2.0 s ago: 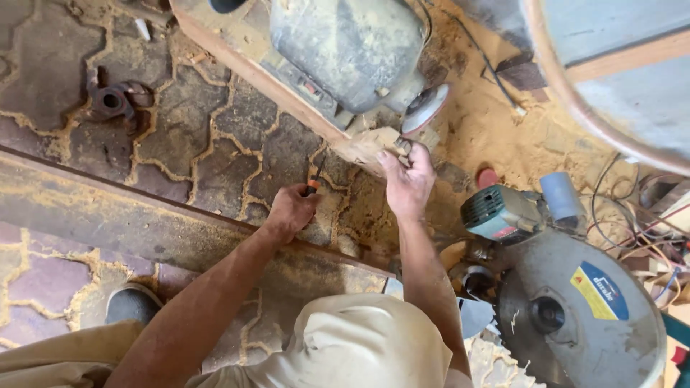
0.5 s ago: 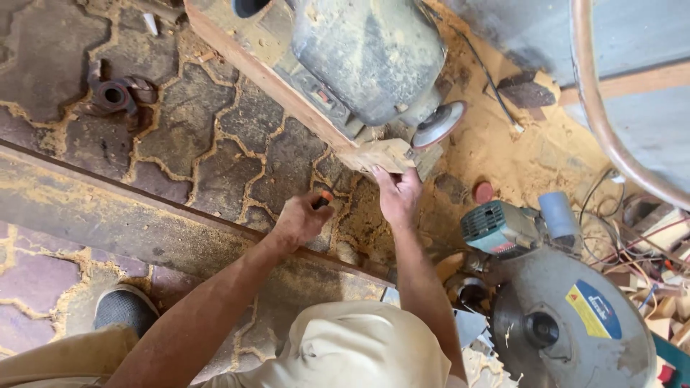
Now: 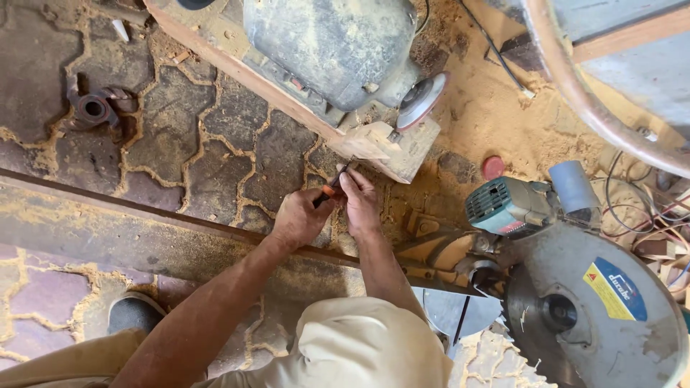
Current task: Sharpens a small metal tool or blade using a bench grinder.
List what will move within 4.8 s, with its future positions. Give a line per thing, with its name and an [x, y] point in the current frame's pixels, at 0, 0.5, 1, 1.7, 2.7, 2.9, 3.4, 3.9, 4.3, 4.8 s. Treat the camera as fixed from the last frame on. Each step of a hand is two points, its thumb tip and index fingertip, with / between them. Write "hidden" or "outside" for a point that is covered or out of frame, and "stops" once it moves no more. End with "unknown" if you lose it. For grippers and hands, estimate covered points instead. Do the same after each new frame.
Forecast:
left hand: [332, 203]/[332, 201] [336, 199]/[335, 206] [329, 216]/[317, 190] [317, 217]/[311, 208] [326, 222]/[321, 210] [330, 216]/[329, 193] [336, 216]/[333, 208] [335, 209]/[331, 205] [337, 215]/[337, 206] [339, 214]/[337, 207]
right hand: [342, 177]/[340, 167] [344, 179]/[330, 175] [332, 191]/[325, 188] [330, 183]/[332, 185] [317, 186]/[327, 190] [338, 189]/[327, 182] [335, 189]/[333, 191] [336, 189]/[332, 178] [334, 193]/[327, 180] [333, 192]/[331, 189]

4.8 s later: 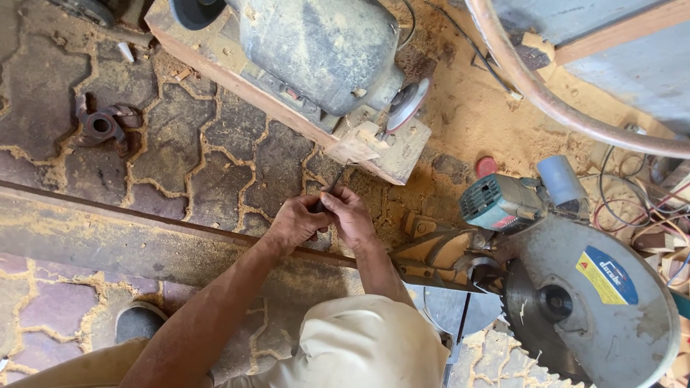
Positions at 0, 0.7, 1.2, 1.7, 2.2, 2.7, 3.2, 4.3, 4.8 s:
orange and black screwdriver: [326, 199] [327, 197] [325, 198] [358, 149] [247, 136] [93, 148] [61, 142] [25, 186] [128, 147]
flat wooden piece: [357, 145] [357, 145] [357, 145] [347, 145] [269, 153] [192, 191] [163, 176] [132, 211] [219, 193]
left hand: [333, 218]/[332, 212] [333, 221]/[333, 212] [332, 219]/[332, 209] [348, 155]/[357, 135] [278, 139]/[262, 125] [144, 152]/[146, 146] [104, 145]/[101, 118] [79, 181]/[81, 184] [163, 148]/[169, 134]
right hand: [326, 197]/[325, 194] [326, 195]/[325, 192] [328, 191]/[329, 190] [353, 178]/[355, 167] [320, 189]/[324, 179] [319, 184]/[322, 185] [331, 185]/[333, 176] [275, 199]/[277, 202] [269, 239]/[269, 230]

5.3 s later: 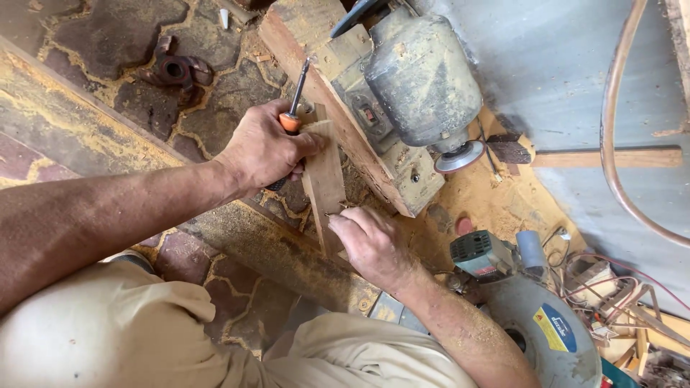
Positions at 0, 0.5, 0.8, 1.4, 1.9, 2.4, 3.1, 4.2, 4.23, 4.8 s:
orange and black screwdriver: [290, 122] [288, 125] [287, 128] [285, 133] [283, 135] [296, 150] [239, 146] [233, 155] [236, 150] [297, 146]
flat wooden piece: [326, 185] [321, 186] [329, 193] [322, 194] [333, 193] [365, 202] [477, 171] hidden hidden [477, 134]
left hand: [320, 141]/[312, 127] [320, 151]/[316, 129] [321, 147]/[315, 138] [319, 151]/[309, 143] [319, 160]/[308, 150] [326, 165]/[319, 161] [261, 158]/[250, 167] [224, 169]/[231, 166] [224, 167]/[232, 164] [292, 149]/[292, 142]
right hand: [337, 226]/[336, 219] [323, 232]/[325, 221] [327, 232]/[324, 224] [318, 248]/[326, 231] [321, 234]/[334, 240] [338, 260]/[349, 206] [466, 164]/[452, 163] [453, 165]/[492, 134] [460, 165]/[497, 133] [473, 158]/[462, 151]

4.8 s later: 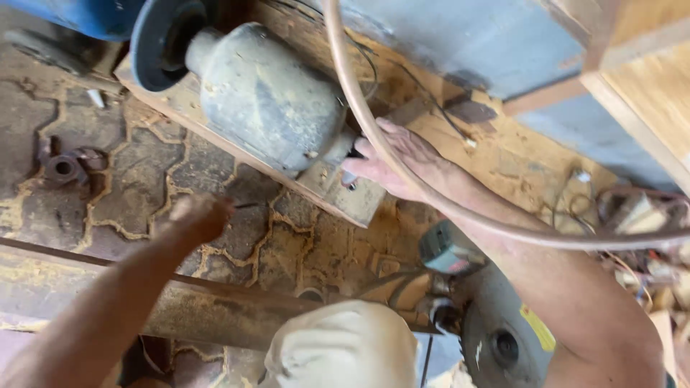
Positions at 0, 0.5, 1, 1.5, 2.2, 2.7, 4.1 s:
orange and black screwdriver: [221, 208] [218, 208] [246, 222] stops
small sanding disc: [354, 167] [398, 199] [391, 246] [384, 239] [375, 234] [376, 218] [384, 220]
left hand: [215, 214]/[217, 205] [246, 221]/[247, 210] [366, 208]/[374, 211] [379, 225]/[381, 220] [367, 223]/[364, 215] [377, 200]/[372, 197] [371, 185]/[359, 181]
right hand: [366, 172]/[353, 168] [409, 210]/[392, 204] [405, 258]/[388, 242] [395, 247]/[379, 233] [388, 247]/[373, 231] [390, 224]/[385, 214] [392, 237]/[386, 211]

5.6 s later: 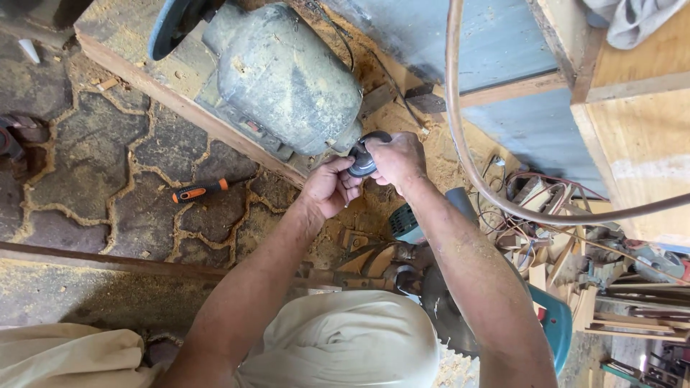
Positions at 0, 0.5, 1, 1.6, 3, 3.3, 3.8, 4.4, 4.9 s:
small dark metal nut: hidden hidden hidden hidden [339, 170] [341, 172] [377, 156] [388, 158] [371, 153]
left hand: [352, 157]/[354, 156] [349, 151]/[359, 152] [338, 150]/[348, 154] [332, 205]/[333, 213] [213, 242]/[215, 223] [207, 248]/[211, 222] [218, 239]/[214, 224] [221, 155]/[191, 144] outside
right hand: [369, 139]/[371, 151] [370, 139]/[373, 150] [391, 147]/[382, 136] [373, 172]/[377, 163] [331, 177]/[339, 165] [331, 175]/[337, 167] [374, 170]/[382, 155] [391, 179]/[394, 160] [366, 159]/[377, 151]

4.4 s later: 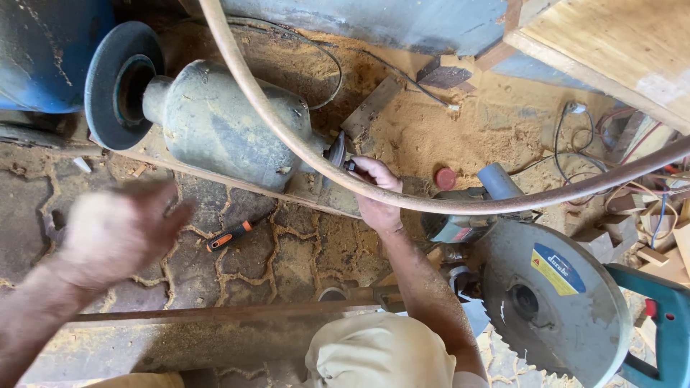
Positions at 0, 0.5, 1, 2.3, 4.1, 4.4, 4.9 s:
small dark metal nut: [350, 165] [338, 164] [341, 164] [342, 160] [335, 164] [336, 168] [341, 168]
left hand: [185, 215]/[161, 213] [89, 98]/[95, 112] [100, 90]/[94, 88] [64, 112]/[65, 106] [84, 105]/[79, 107] [106, 104]/[119, 102] [100, 111]/[90, 123]
right hand: [364, 185]/[359, 165] [336, 171]/[342, 161] [339, 174]/[340, 164] [340, 168]/[349, 158] [369, 168]/[356, 149] [350, 174]/[340, 163] [343, 168]/[337, 168]

